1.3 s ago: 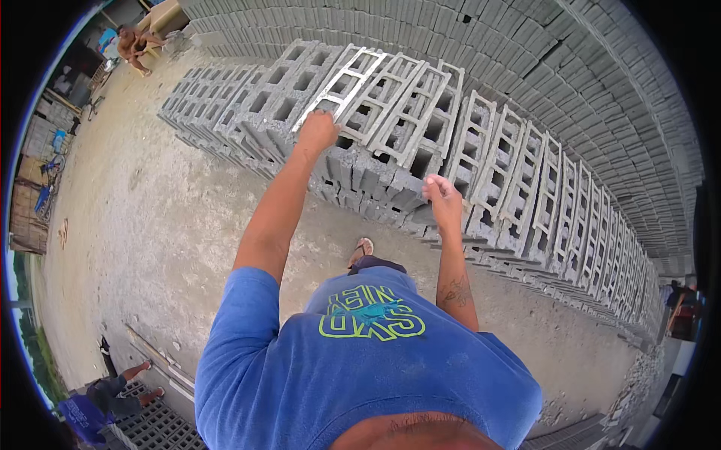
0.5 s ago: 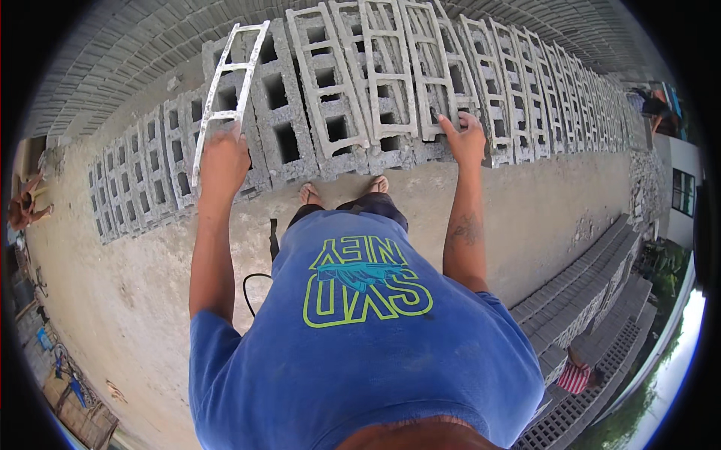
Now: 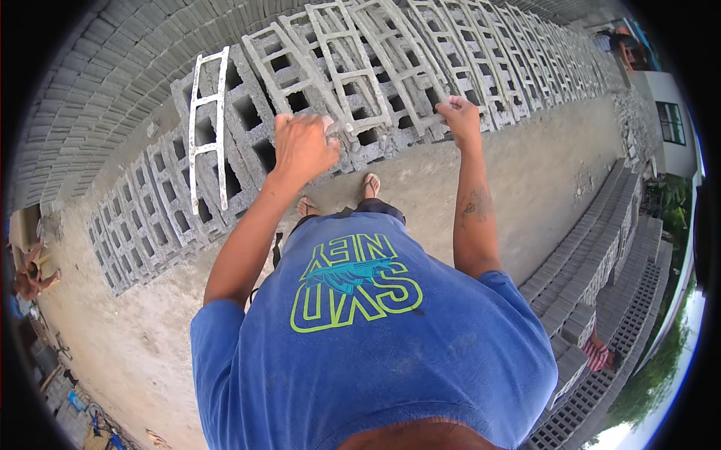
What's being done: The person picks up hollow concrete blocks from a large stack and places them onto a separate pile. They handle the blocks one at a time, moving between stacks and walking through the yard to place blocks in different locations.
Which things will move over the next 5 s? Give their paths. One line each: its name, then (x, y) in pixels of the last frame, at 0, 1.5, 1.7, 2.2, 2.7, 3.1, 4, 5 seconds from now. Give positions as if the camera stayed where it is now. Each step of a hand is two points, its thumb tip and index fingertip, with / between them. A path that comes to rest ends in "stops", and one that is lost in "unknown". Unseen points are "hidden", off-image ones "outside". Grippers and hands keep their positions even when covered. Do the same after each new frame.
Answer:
stack of gray ladder-shaped frames: (403, 58) (410, 53) (410, 53) (564, 226) (487, 295) (512, 272) (490, 209) (524, 201)
bunch of gray ladder-shaped frames: (291, 79) (331, 74) (349, 82) (438, 146) (479, 250) hidden hidden hidden
bunch of gray ladder-shaped frames: hidden hidden hidden hidden (456, 73) (456, 73) (444, 44) (475, 59)
left hand: (328, 145)/(326, 129) (415, 128)/(423, 81) (448, 146)/(458, 87) (606, 203)/(589, 147) (510, 276)/(527, 260) (547, 226)/(554, 202) (453, 88)/(437, 82) (472, 100)/(468, 96)
right hand: (436, 105)/(440, 100) (447, 98)/(443, 112) (455, 93)/(448, 96) (581, 229)/(577, 192) (522, 279)/(503, 262) (527, 270)/(519, 256) (498, 210)/(494, 207) (523, 198)/(516, 194)

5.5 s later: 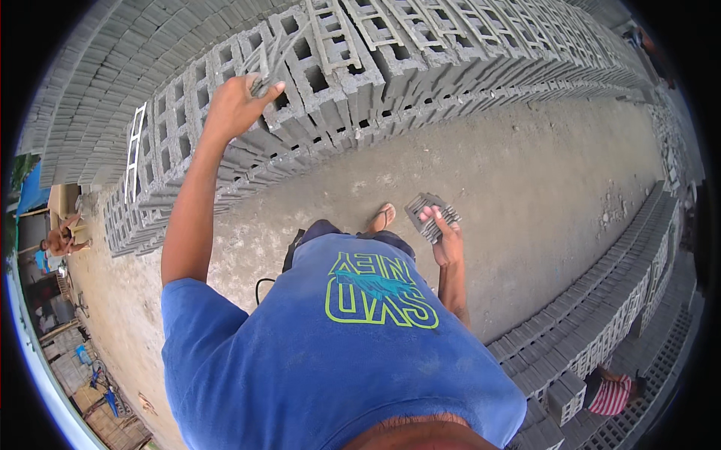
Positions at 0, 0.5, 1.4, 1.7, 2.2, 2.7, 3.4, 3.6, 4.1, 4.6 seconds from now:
stack of gray ladder-shaped frames: (433, 216) (379, 257) (391, 289) (426, 265) (347, 260) (428, 260) (348, 279) (349, 288) (343, 266) (262, 286)
bunch of gray ladder-shaped frames: (270, 62) (297, 256) (225, 315) (171, 322) (255, 287) (179, 303) (300, 275) (324, 278) hidden hidden
left hand: (283, 89)/(256, 95) (316, 234)/(321, 234) (200, 324)/(204, 327) (174, 308)/(173, 312) (262, 303)/(257, 303) (202, 297)/(203, 302) (321, 279)/(320, 278) (337, 280)/(332, 275) (335, 281)/(329, 256) (280, 256)/(289, 251)
right hand: (438, 212)/(434, 207) (378, 259)/(379, 251) (417, 287)/(421, 291) (430, 247)/(432, 252) (367, 259)/(374, 259) (426, 244)/(428, 248) (337, 278)/(342, 270) (345, 287)/(345, 277) (338, 275)/(335, 260) (254, 285)/(262, 268)

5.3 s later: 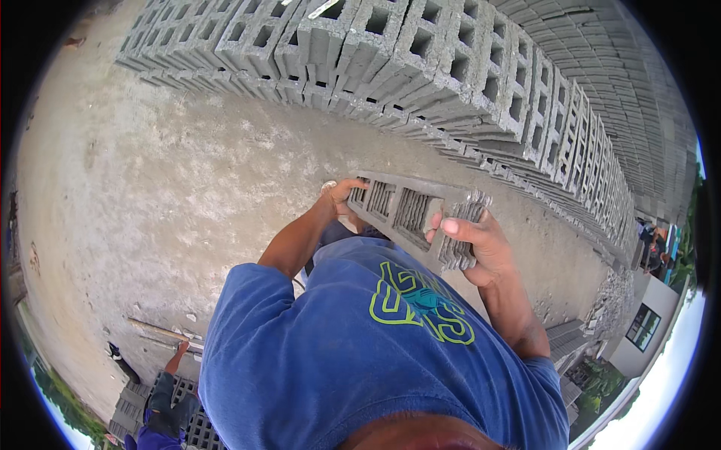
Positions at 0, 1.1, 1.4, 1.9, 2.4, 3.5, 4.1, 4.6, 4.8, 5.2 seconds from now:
stack of gray ladder-shaped frames: (411, 216) (350, 25) (353, 18) (346, 21) (342, 15) (345, 3) stops
bundle of gray ladder-shaped frames: hidden hidden hidden hidden hidden (574, 122) (577, 126) (586, 143) (583, 142) (590, 158)
left hand: (367, 188)/(379, 189) (271, 16)/(271, 10) (278, 10)/(279, 4) (273, 8)/(273, 16) (261, 8)/(261, 15) (562, 155)/(564, 151) (564, 171)/(565, 159) (576, 187)/(577, 177) (572, 183)/(572, 173) (582, 193)/(583, 183)
right hand: (442, 225)/(439, 205) (454, 43)/(478, 36) (430, 48)/(433, 27) (430, 48)/(427, 43) (422, 42)/(429, 36) (570, 222)/(563, 214) (588, 187)/(590, 188) (585, 182)/(586, 182) (593, 190)/(593, 192) (592, 201)/(598, 197)

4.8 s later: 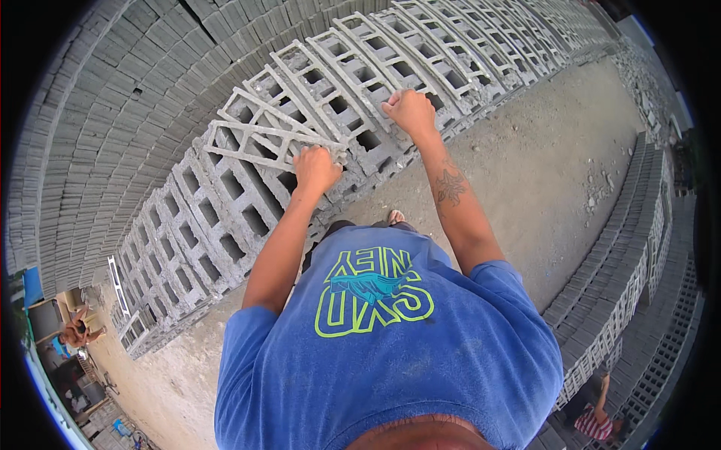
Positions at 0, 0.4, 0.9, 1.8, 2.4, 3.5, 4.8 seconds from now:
bundle of gray ladder-shaped frames: (270, 133) (299, 122) (333, 102) (373, 89) (475, 333) (362, 353) (263, 392)
left hand: (338, 167)/(325, 159) (373, 142)/(357, 134) (408, 119)/(389, 110) (423, 86)/(406, 62) (492, 341)/(496, 328) (354, 366)/(352, 367) (244, 392)/(246, 394)
right hand: (385, 108)/(395, 104) (410, 114)/(412, 97) (428, 104)/(419, 82) (533, 82)/(520, 75) (498, 346)/(500, 335) (437, 340)/(439, 343) (487, 313)/(489, 315)

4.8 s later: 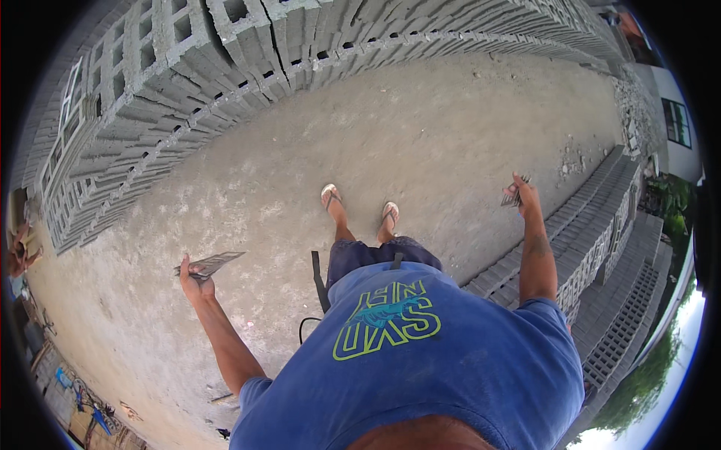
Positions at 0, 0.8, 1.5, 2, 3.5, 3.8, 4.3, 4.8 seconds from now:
bundle of gray ladder-shaped frames: (210, 265) (335, 199) (286, 198) (135, 250) (62, 147) hidden hidden hidden
left hand: (184, 257)/(185, 263) (353, 216)/(347, 222) (282, 223)/(272, 218) (150, 263)/(158, 249) (47, 185)/(40, 183) (57, 172)/(57, 151) (58, 160)/(58, 153) (59, 161)/(60, 153)
right hand: (512, 172)/(510, 179) (418, 169)/(423, 169) (282, 204)/(268, 205) (82, 348)/(84, 314) (82, 70)/(97, 44) (89, 115)/(81, 96) (96, 96)/(94, 89) (99, 91)/(96, 89)

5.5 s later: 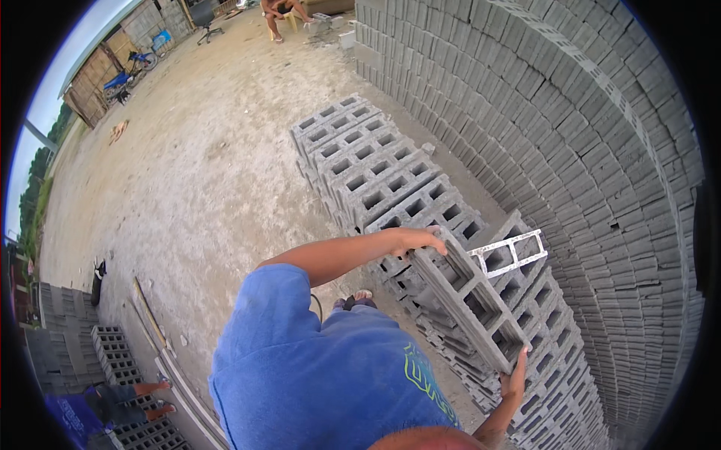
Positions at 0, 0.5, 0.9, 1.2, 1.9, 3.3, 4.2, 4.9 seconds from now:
stack of gray ladder-shaped frames: (471, 299) (470, 304) (472, 307) (469, 335) outside outside hidden hidden
left hand: (445, 254)/(433, 230) (447, 260)/(446, 234) (447, 256)/(448, 233) (456, 274)/(476, 248) outside outside unknown
right hand: (526, 348)/(516, 346) (530, 348)/(516, 341) (522, 368)/(517, 355) (486, 420)/(496, 398) outside unknown

